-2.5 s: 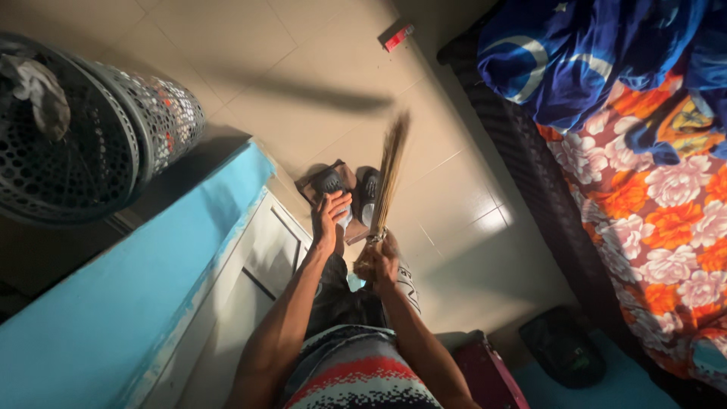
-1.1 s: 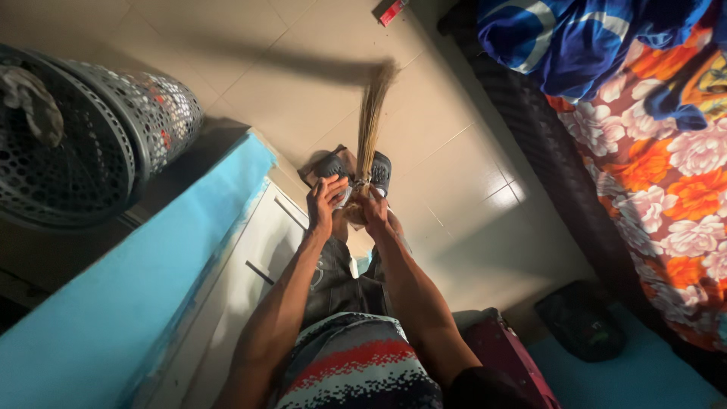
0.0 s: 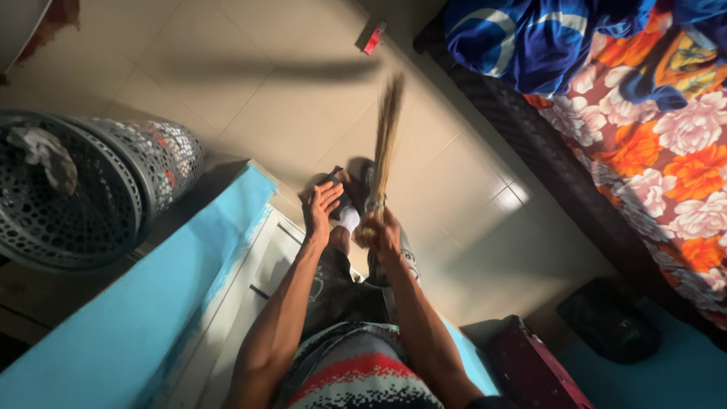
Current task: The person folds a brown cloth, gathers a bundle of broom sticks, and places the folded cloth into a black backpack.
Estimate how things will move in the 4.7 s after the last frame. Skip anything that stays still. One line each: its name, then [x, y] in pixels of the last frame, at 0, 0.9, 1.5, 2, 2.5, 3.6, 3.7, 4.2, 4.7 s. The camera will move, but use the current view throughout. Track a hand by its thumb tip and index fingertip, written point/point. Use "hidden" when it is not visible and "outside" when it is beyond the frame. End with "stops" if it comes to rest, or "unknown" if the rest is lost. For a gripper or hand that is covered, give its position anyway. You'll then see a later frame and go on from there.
bundle of broom sticks: [383, 159] [396, 159] [386, 138] [373, 125] [409, 142] [394, 123] [394, 119] [399, 135] [397, 119]
left hand: [314, 187]/[331, 183] [334, 170]/[348, 169] [333, 163]/[347, 162] [338, 163]/[351, 162] [343, 160]/[356, 159] [350, 160]/[363, 161] [350, 160]/[362, 162] [344, 155]/[358, 154] [332, 150]/[346, 153]
right hand: [371, 215]/[371, 205] [378, 218]/[379, 202] [378, 202]/[383, 183] [363, 174]/[369, 164] [386, 192]/[392, 183] [387, 174]/[397, 161] [387, 173]/[397, 158] [384, 183]/[387, 175] [376, 184]/[391, 170]

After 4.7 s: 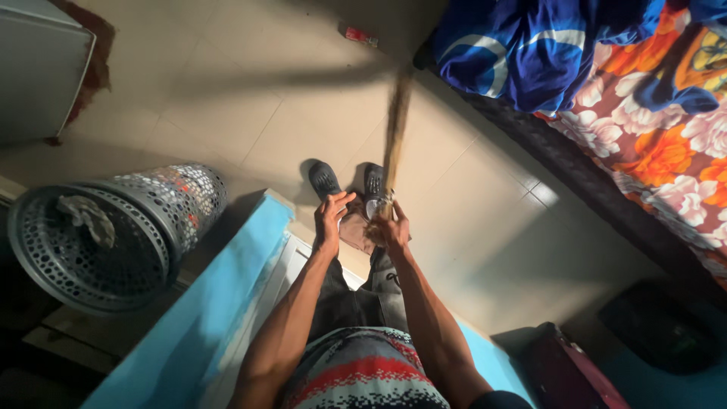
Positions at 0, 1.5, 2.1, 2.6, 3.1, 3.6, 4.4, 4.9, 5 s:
bundle of broom sticks: [393, 153] [318, 129] [326, 133] [347, 165] [311, 133] [322, 148] [349, 131] [374, 196] [367, 199]
left hand: [326, 196]/[343, 194] [264, 171]/[286, 170] [266, 177]/[286, 174] [271, 179]/[291, 178] [262, 182]/[282, 180] [268, 185]/[288, 183] [301, 192]/[320, 186] [356, 201]/[370, 192] [360, 206]/[374, 196]
right hand: [376, 220]/[392, 202] [306, 204]/[308, 191] [315, 188]/[321, 176] [323, 228]/[334, 212] [308, 198]/[306, 187] [313, 196]/[317, 187] [360, 190]/[358, 179] [410, 228]/[409, 207] [414, 231]/[414, 213]

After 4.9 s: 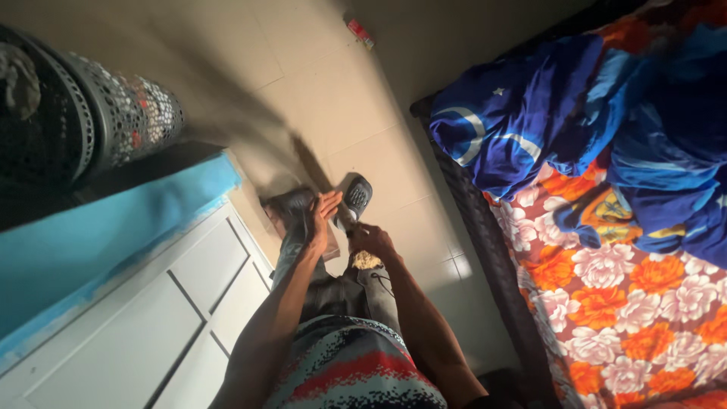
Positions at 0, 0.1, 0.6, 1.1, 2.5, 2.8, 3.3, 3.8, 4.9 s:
bundle of broom sticks: [332, 199] [324, 199] [361, 156] [315, 203] [280, 156] [269, 182] [241, 154] [263, 137] [275, 144]
left hand: [317, 194]/[332, 193] [318, 200]/[333, 198] [309, 212]/[324, 209] [303, 216]/[320, 211] [250, 216]/[271, 211] [237, 208]/[260, 204] [223, 205]/[243, 200] [214, 208]/[236, 204] [231, 191]/[255, 190]
right hand: [350, 241]/[357, 223] [353, 245]/[358, 231] [374, 206]/[377, 198] [344, 239]/[345, 234] [301, 219]/[303, 203] [285, 213]/[288, 213] [265, 205]/[270, 195] [281, 178]/[283, 175] [300, 194]/[301, 195]

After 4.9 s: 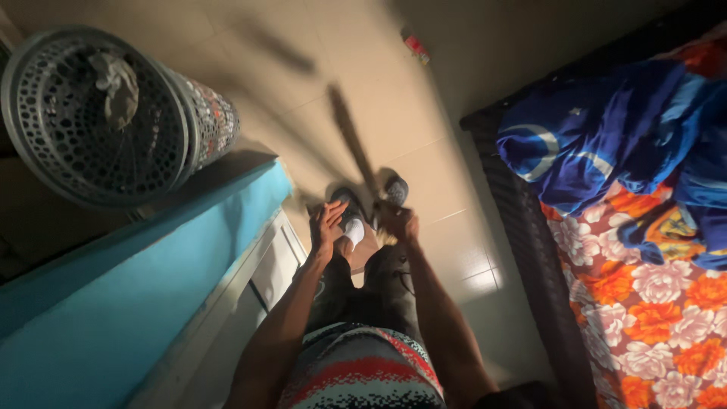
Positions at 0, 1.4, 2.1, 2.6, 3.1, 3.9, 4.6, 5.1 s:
bundle of broom sticks: [359, 157] [394, 127] [424, 135] [346, 137] [335, 132] [361, 99] [442, 86] [501, 72]
left hand: [323, 203]/[339, 202] [352, 170]/[363, 173] [367, 156]/[378, 160] [331, 165]/[346, 164] [290, 167]/[309, 167] [327, 136]/[350, 141] [390, 87]/[417, 80] [463, 32]/[482, 50]
right hand: [383, 206]/[380, 207] [408, 173]/[409, 175] [435, 174]/[436, 177] [376, 178]/[379, 173] [350, 169]/[353, 169] [381, 132]/[372, 132] [466, 82]/[451, 68] [538, 70]/[524, 58]

